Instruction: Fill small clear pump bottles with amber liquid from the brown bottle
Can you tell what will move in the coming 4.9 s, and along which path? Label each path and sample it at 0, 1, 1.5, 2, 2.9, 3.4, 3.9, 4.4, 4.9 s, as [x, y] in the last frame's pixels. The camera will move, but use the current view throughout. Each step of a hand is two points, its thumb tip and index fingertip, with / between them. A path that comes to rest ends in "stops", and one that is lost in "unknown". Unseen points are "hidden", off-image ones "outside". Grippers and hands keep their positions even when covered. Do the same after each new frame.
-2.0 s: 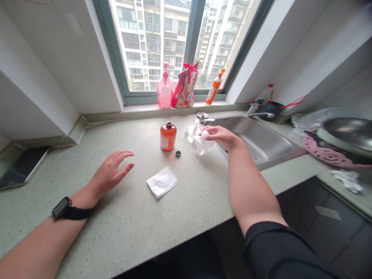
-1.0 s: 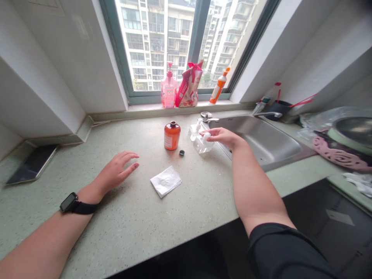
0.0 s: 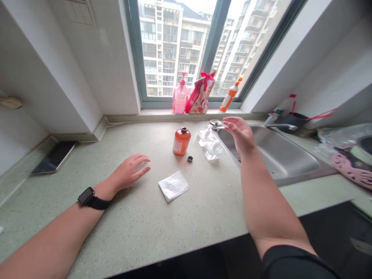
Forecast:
amber brown bottle: [181, 142] [163, 153] [150, 155] [149, 155] [153, 159] stops
small black screw cap: [190, 159] [190, 159] [190, 159] [188, 156] [169, 152] [169, 156] stops
left hand: [150, 167]/[150, 164] [154, 172]/[152, 150] [151, 168]/[147, 151] [149, 167]/[145, 150] [150, 170]/[149, 151] stops
right hand: [226, 125]/[223, 119] [161, 163]/[169, 135] [183, 158]/[178, 147] [187, 157]/[184, 157] [169, 156]/[169, 149] [171, 158]/[166, 156] [170, 159]/[168, 153] [170, 161]/[169, 157] [169, 161]/[169, 156]

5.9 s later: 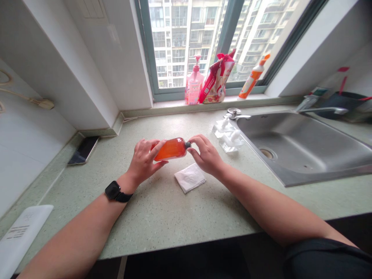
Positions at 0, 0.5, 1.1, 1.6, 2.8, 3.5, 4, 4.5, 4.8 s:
amber brown bottle: [170, 150] [213, 129] [213, 133] [214, 130] [214, 130] [214, 130] [214, 130] [215, 132] [202, 135]
small black screw cap: [188, 145] [226, 117] [218, 120] [219, 119] [219, 119] [219, 119] [219, 119] [218, 118] [206, 120]
left hand: [166, 161]/[165, 141] [162, 157]/[163, 142] [162, 157]/[163, 144] [161, 155]/[158, 159] [158, 160]/[145, 164] [159, 158]/[145, 168] [155, 154]/[149, 165] [153, 149]/[146, 162] [178, 136]/[172, 125]
right hand: [189, 148]/[187, 146] [225, 118]/[226, 117] [222, 121]/[221, 117] [198, 138]/[197, 146] [186, 149]/[195, 158] [189, 145]/[196, 153] [217, 116]/[222, 118] [211, 121]/[214, 121] [200, 124]/[203, 125]

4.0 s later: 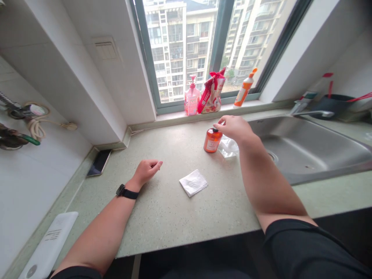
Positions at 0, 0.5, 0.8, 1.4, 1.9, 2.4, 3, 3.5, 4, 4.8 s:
amber brown bottle: [212, 140] [212, 141] [200, 145] [178, 149] [175, 150] [174, 152] [174, 152] [157, 160] [145, 152] hidden
small black screw cap: [215, 129] [214, 129] [203, 132] [184, 143] [179, 144] [180, 146] [179, 147] [183, 146] [192, 146] [193, 149]
left hand: [161, 163]/[156, 173] [159, 159]/[154, 171] [180, 147]/[174, 138] [184, 159]/[179, 146] [177, 159]/[177, 145] [177, 160]/[175, 149] [176, 160]/[175, 151] [161, 163]/[164, 152] [147, 153]/[139, 147] unknown
right hand: [214, 127]/[218, 127] [209, 131]/[211, 131] [199, 135]/[202, 135] [178, 145]/[185, 147] [182, 147]/[176, 144] [180, 149]/[183, 148] [180, 149]/[176, 150] [185, 148]/[179, 148] [190, 148]/[187, 145] [192, 141]/[191, 136]

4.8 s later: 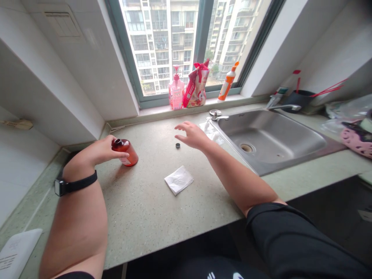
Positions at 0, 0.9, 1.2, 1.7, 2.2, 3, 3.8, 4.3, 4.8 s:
small clear square bottle: [215, 138] [200, 144] [177, 150] [169, 151] [170, 151] [167, 147] stops
white pump head with tube: [218, 131] [204, 133] [183, 139] [176, 143] [177, 145] [175, 142] [176, 141] [180, 136] [188, 131]
right hand: [177, 136]/[176, 131] [201, 140]/[206, 140] [180, 142]/[186, 142] [176, 148]/[178, 148] [180, 138]/[178, 137] [175, 151]/[169, 132] [174, 151]/[171, 131] [180, 140]/[178, 136] [185, 135]/[184, 132]

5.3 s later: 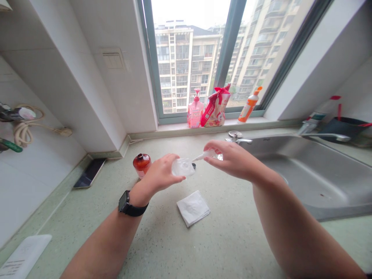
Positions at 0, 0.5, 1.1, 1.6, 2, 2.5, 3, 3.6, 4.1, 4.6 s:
amber brown bottle: [142, 164] [142, 164] [142, 164] [142, 164] [142, 164] [142, 164] [142, 164] [154, 169] [166, 165] [169, 163]
small clear square bottle: [183, 167] [181, 166] [176, 162] [176, 161] [177, 160] [182, 160] [185, 153] [186, 151] [189, 150] [191, 152]
white pump head with tube: [210, 154] [210, 159] [209, 163] [208, 165] [203, 168] stops
left hand: [184, 179]/[181, 162] [184, 177]/[180, 159] [179, 170]/[174, 156] [179, 170]/[174, 155] [180, 171]/[175, 154] [184, 174]/[178, 155] [143, 164]/[133, 141] [157, 174]/[154, 161] [172, 170]/[169, 153] [177, 170]/[171, 149]
right hand: [204, 158]/[204, 155] [207, 163]/[206, 160] [209, 165]/[207, 165] [209, 167]/[207, 166] [198, 162]/[194, 154] [184, 174]/[180, 156] [185, 164]/[186, 148] [187, 161]/[190, 144] [190, 160]/[192, 141] [191, 160]/[190, 142]

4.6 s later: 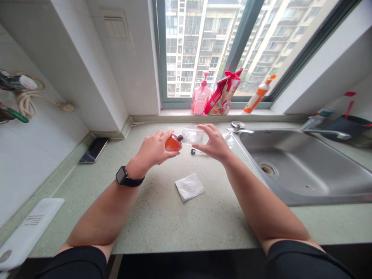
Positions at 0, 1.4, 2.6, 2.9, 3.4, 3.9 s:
amber brown bottle: [172, 145] [179, 151] stops
left hand: [178, 153]/[173, 133] [188, 156]/[177, 144] stops
right hand: [192, 145]/[194, 127] [202, 143]/[194, 126] [203, 141]/[193, 126] [203, 141]/[193, 126] stops

